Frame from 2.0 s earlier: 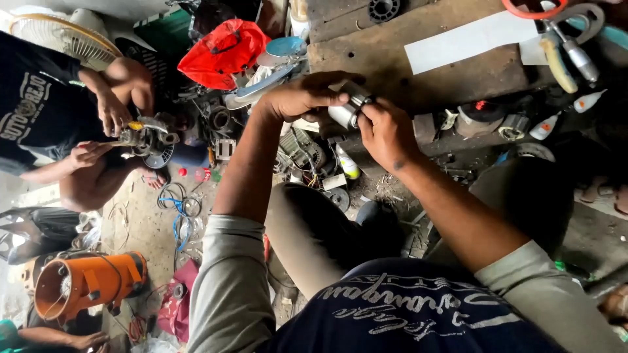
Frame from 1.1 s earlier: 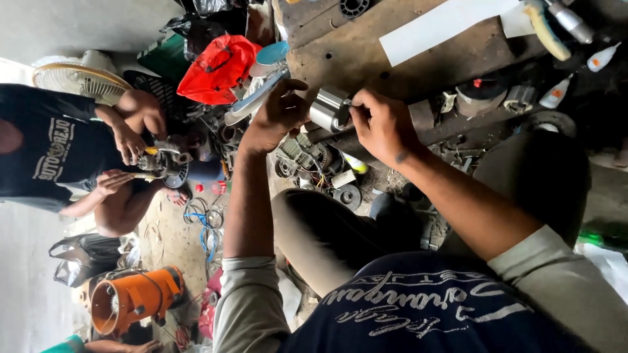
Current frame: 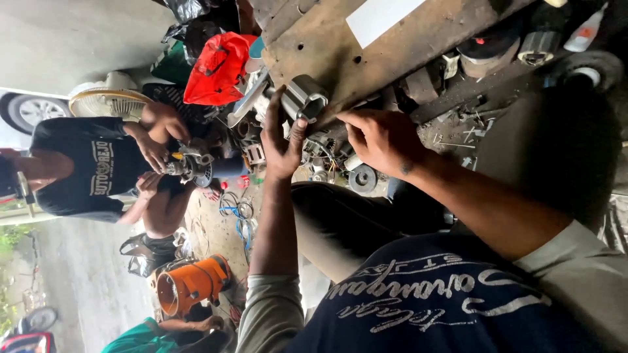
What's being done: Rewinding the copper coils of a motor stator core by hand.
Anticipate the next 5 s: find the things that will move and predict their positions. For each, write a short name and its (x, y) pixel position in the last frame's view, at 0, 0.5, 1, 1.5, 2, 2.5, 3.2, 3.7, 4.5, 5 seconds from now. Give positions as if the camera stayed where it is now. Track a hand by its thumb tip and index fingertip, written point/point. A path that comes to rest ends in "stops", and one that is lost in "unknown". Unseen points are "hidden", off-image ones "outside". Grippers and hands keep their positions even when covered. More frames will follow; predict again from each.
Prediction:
thin copper wire: (331, 120) (332, 123) (345, 123) (345, 124) (350, 128) (329, 122) (314, 155) (317, 121) (312, 122) (338, 124)
left hand: (304, 119)/(281, 88) (299, 98)/(284, 76) (310, 123)/(280, 97) (333, 122)/(282, 102) (327, 116)/(275, 102) (327, 123)/(273, 100) (330, 127)/(282, 100) (323, 125)/(281, 100) (318, 124)/(284, 101) (274, 105)/(293, 79)
right hand: (352, 125)/(339, 119) (356, 126)/(346, 124) (367, 135)/(356, 132) (370, 142)/(354, 134) (385, 153)/(371, 138) (346, 134)/(336, 125) (327, 159)/(317, 154) (320, 112)/(330, 120) (314, 116)/(328, 127) (319, 112)/(321, 110)

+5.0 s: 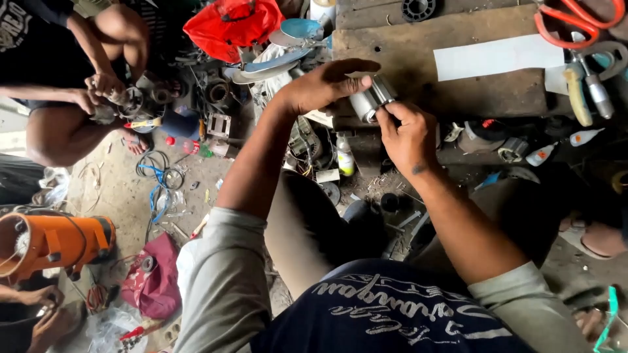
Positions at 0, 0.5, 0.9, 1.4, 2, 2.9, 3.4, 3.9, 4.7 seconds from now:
silver metal stator core: (372, 98) (371, 100) (365, 96) (365, 96) (365, 98) (364, 102) (366, 107) (356, 97) (369, 95)
thin copper wire: (395, 131) (413, 143) (376, 126) (381, 126) (387, 117) (385, 119) (384, 122) (384, 118) (371, 100)
left hand: (367, 82)/(376, 70) (366, 94)/(383, 77) (352, 74)/(361, 68) (348, 73)/(356, 70) (358, 79)/(363, 70) (350, 83)/(369, 84) (378, 127)/(351, 96) (367, 121)/(340, 92) (380, 118)/(355, 87)
right hand: (382, 112)/(385, 111) (427, 159)/(425, 148) (390, 126)/(391, 124) (393, 128)/(401, 150) (397, 125)/(401, 125) (395, 132)/(391, 129) (393, 129)/(389, 126) (398, 132)/(393, 129) (371, 114)/(369, 108)

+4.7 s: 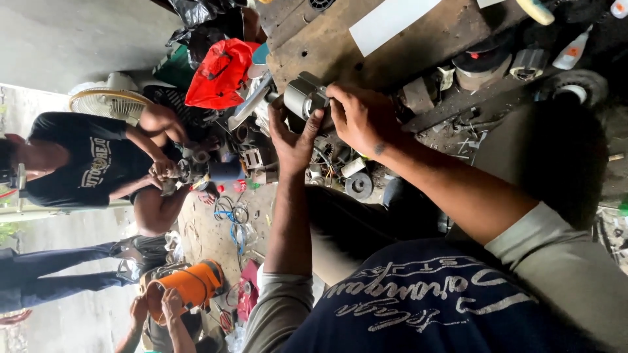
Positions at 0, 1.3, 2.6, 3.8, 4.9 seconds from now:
silver metal stator core: (305, 96) (311, 102) (323, 85) (326, 84) (313, 86)
thin copper wire: (323, 92) (345, 111) (357, 106) (368, 108) (330, 99)
left hand: (325, 111)/(293, 95) (328, 124)/(285, 105) (345, 113)/(304, 89) (344, 105)/(300, 79) (335, 101)/(290, 81)
right hand: (329, 105)/(325, 101) (369, 124)/(362, 119) unknown

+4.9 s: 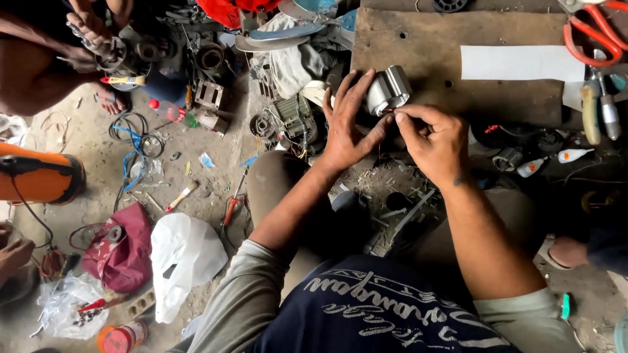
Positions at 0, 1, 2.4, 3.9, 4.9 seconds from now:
silver metal stator core: (387, 90) (394, 97) (386, 95) (373, 88) (380, 79)
thin copper wire: (391, 112) hidden (398, 116) (409, 124) (395, 95)
left hand: (393, 116)/(371, 69) (379, 65)/(388, 47) (382, 71)/(393, 69) (380, 121)/(352, 78) (391, 109)/(367, 67)
right hand: (402, 115)/(397, 112) (401, 111)/(401, 107) (413, 119)/(414, 116) (421, 148)/(423, 152) (409, 119)/(402, 107)

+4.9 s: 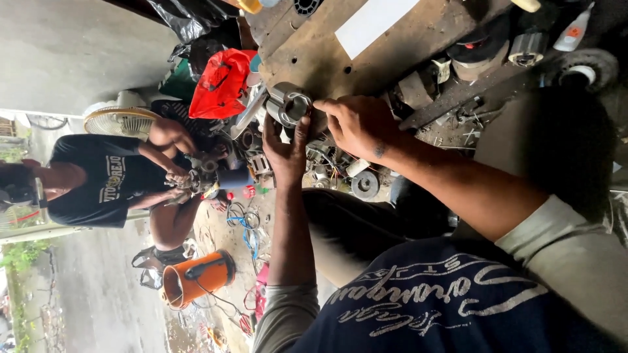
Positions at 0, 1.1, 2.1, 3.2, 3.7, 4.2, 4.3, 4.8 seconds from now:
silver metal stator core: (289, 105) (297, 107) (293, 106) (296, 107) (294, 106) (293, 106) (293, 106) (302, 100)
thin copper wire: (311, 104) (333, 125) (335, 157) (332, 156) (343, 134) (354, 112) (342, 106) (317, 93)
left hand: (312, 119)/(276, 103) (319, 125)/(269, 99) (316, 123)/(268, 104) (313, 126)/(273, 104) (267, 92)/(287, 67) (265, 91)/(293, 73) (261, 88)/(291, 72) (282, 102)/(286, 93)
right hand: (332, 114)/(320, 110) (357, 136)/(344, 130) (319, 121)/(314, 121) (314, 112)/(323, 117) (313, 104)/(323, 112) (371, 111)/(364, 104) (361, 112)/(353, 107) (323, 98)/(322, 92)

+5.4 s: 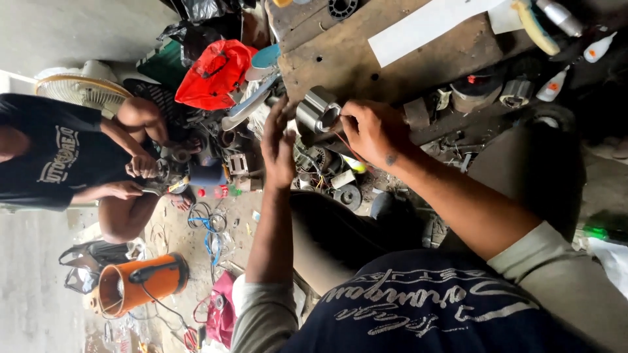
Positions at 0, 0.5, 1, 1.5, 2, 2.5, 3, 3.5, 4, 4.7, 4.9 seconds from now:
thin copper wire: (336, 120) (331, 116) (334, 120) (331, 128) (335, 137) (341, 129) (345, 129) (343, 137) (339, 151) (336, 170) (337, 168)
left hand: (301, 130)/(290, 98) (305, 124)/(294, 101) (309, 124)/(297, 100) (301, 137)/(289, 109) (323, 142)/(282, 107) (332, 138)/(307, 103) (331, 134)/(304, 103) (331, 141)/(290, 102) (326, 135)/(290, 108) stops
right hand: (342, 119)/(344, 118) (338, 118)/(340, 115) (348, 121)/(343, 120) (346, 138)/(341, 136) (353, 143)/(349, 143) (355, 140)/(351, 138) (365, 141)/(361, 144) (404, 181)/(395, 169) (355, 143)/(340, 135) (326, 136)/(325, 135) (328, 127)/(328, 126)

